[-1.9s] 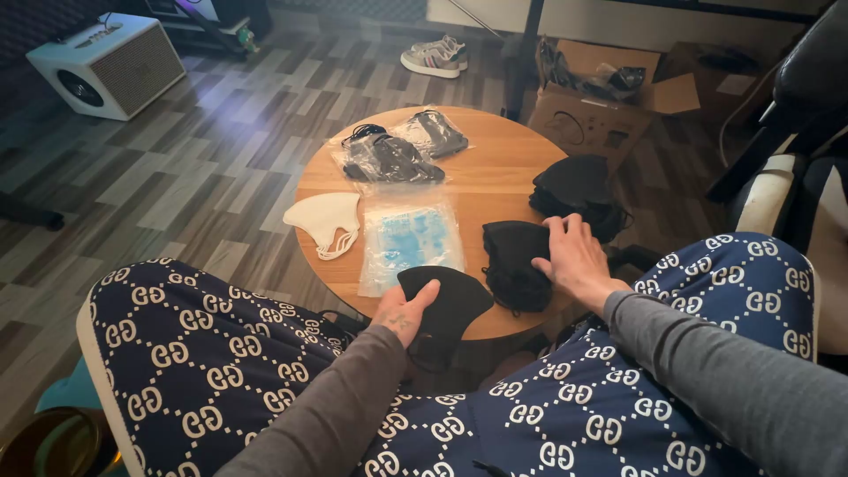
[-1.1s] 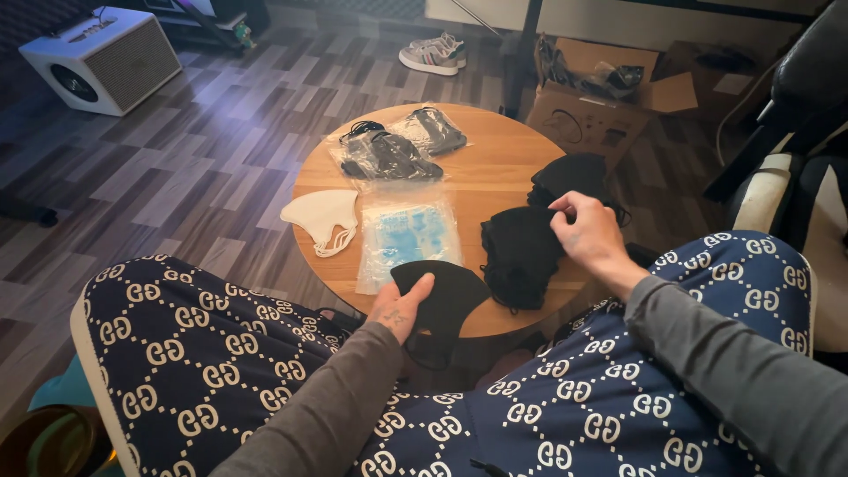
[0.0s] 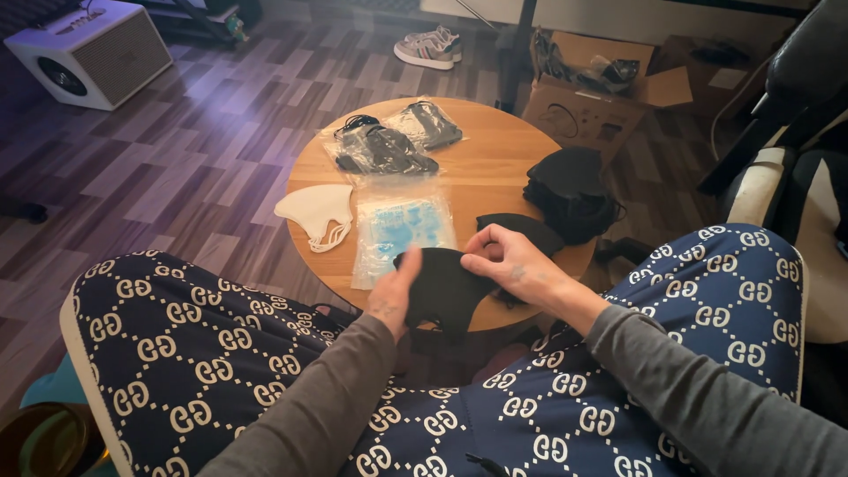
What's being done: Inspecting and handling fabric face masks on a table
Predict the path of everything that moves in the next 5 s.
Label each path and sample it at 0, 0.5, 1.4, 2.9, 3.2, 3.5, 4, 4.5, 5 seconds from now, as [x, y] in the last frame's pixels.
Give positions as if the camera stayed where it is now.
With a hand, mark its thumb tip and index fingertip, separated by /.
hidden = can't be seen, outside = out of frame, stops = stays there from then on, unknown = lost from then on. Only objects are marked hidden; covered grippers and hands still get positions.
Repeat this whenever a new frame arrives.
stack of black fabric masks: [440, 285] [450, 277] [439, 285] [433, 288] [434, 289] [433, 286] [421, 274] [439, 285] [441, 283]
black fabric mask: [522, 229] [522, 229] [522, 229] [518, 240] [525, 239] [539, 234] [446, 292] [438, 283] [439, 281]
left hand: [429, 235]/[420, 270] [414, 243]/[418, 234] [435, 270]/[421, 286] [419, 273]/[403, 291] [420, 274]/[401, 292] [418, 269]/[403, 282] [433, 268]/[429, 283] [415, 242]/[422, 259] [432, 232]/[434, 245]
right hand: [462, 265]/[466, 255] [472, 247]/[464, 256] [463, 251]/[454, 250] [536, 230]/[541, 207] [541, 211]/[539, 205] [558, 206]/[552, 200] [461, 269]/[463, 260] [448, 260]/[454, 248] [454, 246]/[452, 249]

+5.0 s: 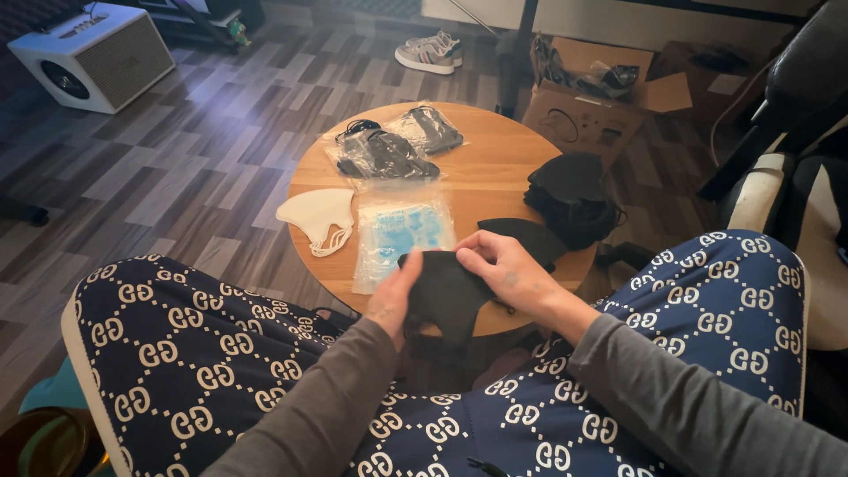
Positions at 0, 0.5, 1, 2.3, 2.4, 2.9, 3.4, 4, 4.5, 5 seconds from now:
black fabric mask: [525, 238] [525, 238] [525, 238] [512, 250] [516, 249] [541, 269] [443, 290] [446, 285] [452, 282] hidden
left hand: [436, 239]/[437, 252] [399, 246]/[411, 243] [444, 276]/[438, 285] [434, 282]/[414, 296] [430, 282]/[412, 298] [433, 274]/[416, 289] [448, 277]/[440, 292] [428, 257]/[424, 275] [405, 247]/[417, 236] [411, 248]/[421, 240]
right hand: [458, 253]/[455, 256] [460, 259]/[450, 263] [459, 244]/[451, 244] [531, 231]/[530, 219] [534, 229]/[531, 219] [535, 239]/[525, 234] [451, 268]/[456, 258] [454, 261]/[460, 247] [467, 249]/[464, 254] [460, 250]/[456, 265]

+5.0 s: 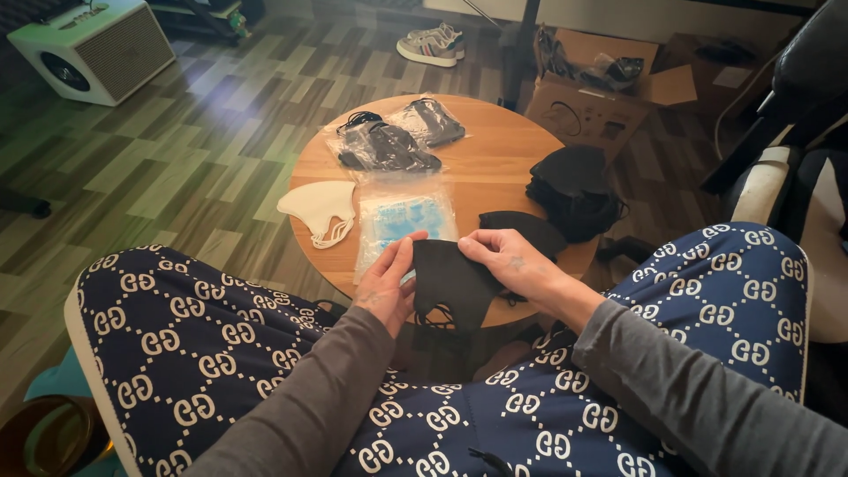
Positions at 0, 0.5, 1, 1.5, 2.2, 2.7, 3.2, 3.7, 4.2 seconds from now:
stack of black fabric masks: [452, 278] [451, 275] [441, 275] [441, 276] [441, 277] [440, 276] [431, 269] [435, 275] [447, 277]
black fabric mask: [525, 231] [525, 231] [525, 231] [525, 231] [525, 231] [524, 241] [533, 262] [445, 279] [449, 277]
left hand: [411, 241]/[421, 233] [453, 266]/[451, 272] [429, 266]/[422, 275] [442, 271]/[426, 280] [437, 270]/[425, 280] [438, 267]/[429, 279] [425, 261]/[414, 273] [450, 269]/[443, 276] [437, 251]/[435, 266]
right hand: [460, 243]/[456, 258] [456, 231]/[455, 248] [509, 231]/[508, 218] [521, 251]/[527, 215] [524, 250]/[536, 215] [535, 217]/[529, 208] [534, 229]/[524, 227] [452, 251]/[460, 244] [456, 250]/[462, 237]

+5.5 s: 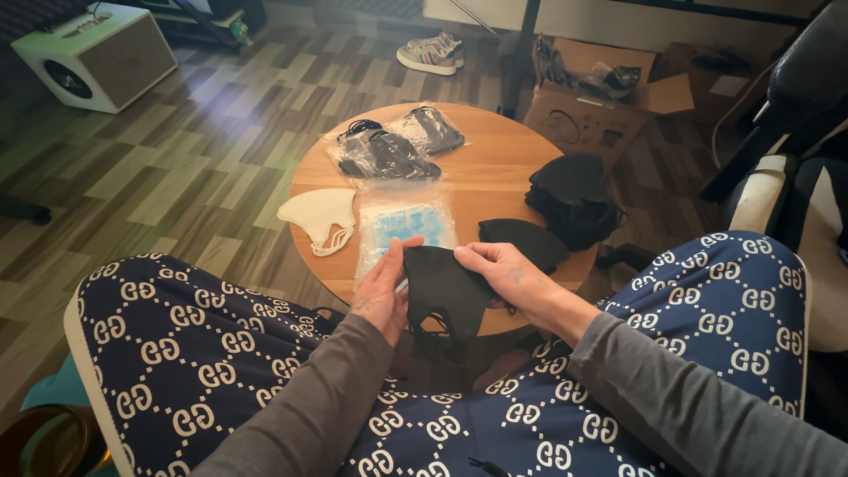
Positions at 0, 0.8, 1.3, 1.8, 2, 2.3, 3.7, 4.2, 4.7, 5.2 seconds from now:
black fabric mask: [522, 240] [522, 240] [522, 240] [522, 240] [515, 259] [536, 250] [456, 287] [454, 286] hidden hidden
left hand: [397, 241]/[419, 238] [429, 282]/[412, 291] [414, 284]/[397, 292] [411, 283]/[397, 290] [410, 283]/[398, 291] [413, 283]/[399, 291] [447, 272]/[443, 279] [409, 247]/[420, 238] [435, 257]/[440, 266] [407, 281]/[399, 289]
right hand: [455, 250]/[455, 273] [501, 242]/[499, 237] [525, 261]/[536, 227] [535, 254]/[543, 225] [541, 239]/[544, 229] [549, 223]/[548, 216] [466, 250]/[467, 259] [471, 256]/[465, 276] [470, 246]/[471, 273] [512, 243]/[515, 231]

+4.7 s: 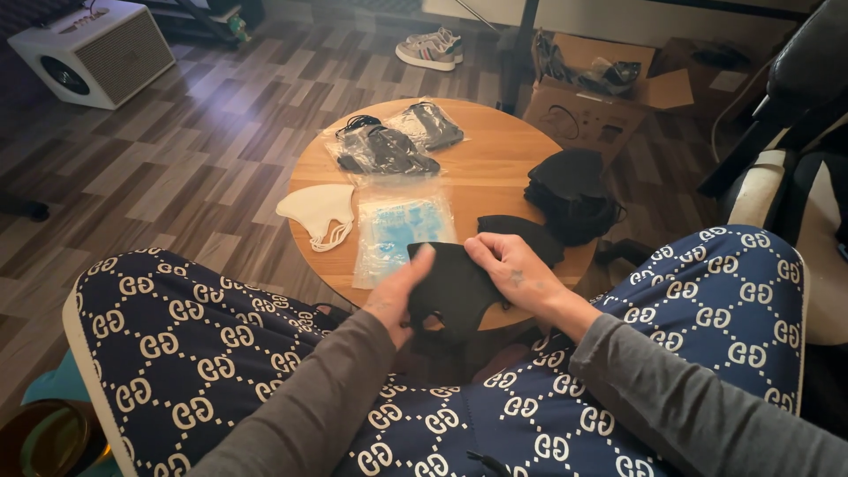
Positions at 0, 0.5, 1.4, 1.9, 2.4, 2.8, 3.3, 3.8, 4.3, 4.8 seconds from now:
stack of black fabric masks: [452, 282] [440, 284] [441, 285] [442, 284] [428, 273] [438, 285] [444, 282] [448, 274] [449, 275] [432, 280]
black fabric mask: [523, 235] [523, 235] [512, 249] [527, 234] [497, 277] [445, 280] [443, 277] [444, 269] hidden hidden
left hand: [432, 252]/[438, 261] [405, 277]/[397, 285] [408, 278]/[400, 286] [425, 274]/[415, 284] [436, 268]/[423, 277] [441, 271]/[436, 278] [449, 254]/[443, 266] [402, 238]/[415, 229] [428, 239]/[448, 257] [408, 278]/[396, 286]
right hand: [467, 241]/[469, 268] [510, 239]/[513, 226] [535, 241]/[542, 225] [550, 213]/[543, 205] [497, 259]/[487, 258] [465, 263]/[473, 257] [459, 258]/[467, 247] [470, 243]/[461, 263] [463, 242]/[458, 258] [499, 240]/[502, 234]

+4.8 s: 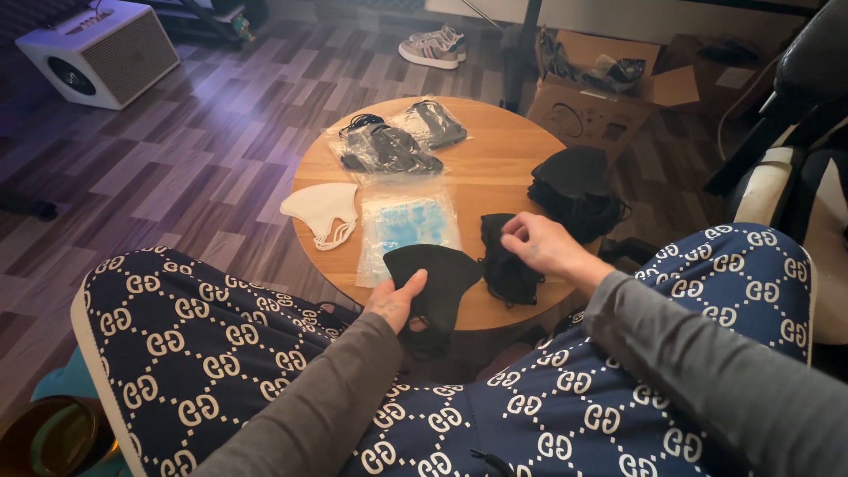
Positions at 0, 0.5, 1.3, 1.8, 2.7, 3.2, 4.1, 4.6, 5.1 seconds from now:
stack of black fabric masks: [436, 280] [438, 280] [438, 278] [423, 264] [448, 275] [448, 274] [437, 281] stops
black fabric mask: [506, 253] [506, 253] [533, 231] [474, 284] [445, 271] [444, 271] hidden hidden hidden
left hand: [411, 277]/[400, 285] [414, 277]/[401, 284] [427, 270]/[413, 279] [428, 265]/[418, 278] [441, 253]/[433, 260] [402, 237]/[418, 227] [435, 274]/[422, 282] [414, 278]/[403, 283] [411, 277]/[399, 285]
right hand: [502, 239]/[506, 233] [524, 256]/[535, 222] [550, 214]/[548, 208] [481, 259]/[476, 266] [460, 249]/[466, 236] [464, 246]/[464, 267] [498, 233]/[501, 230] [521, 263]/[531, 228] [530, 247]/[541, 219]

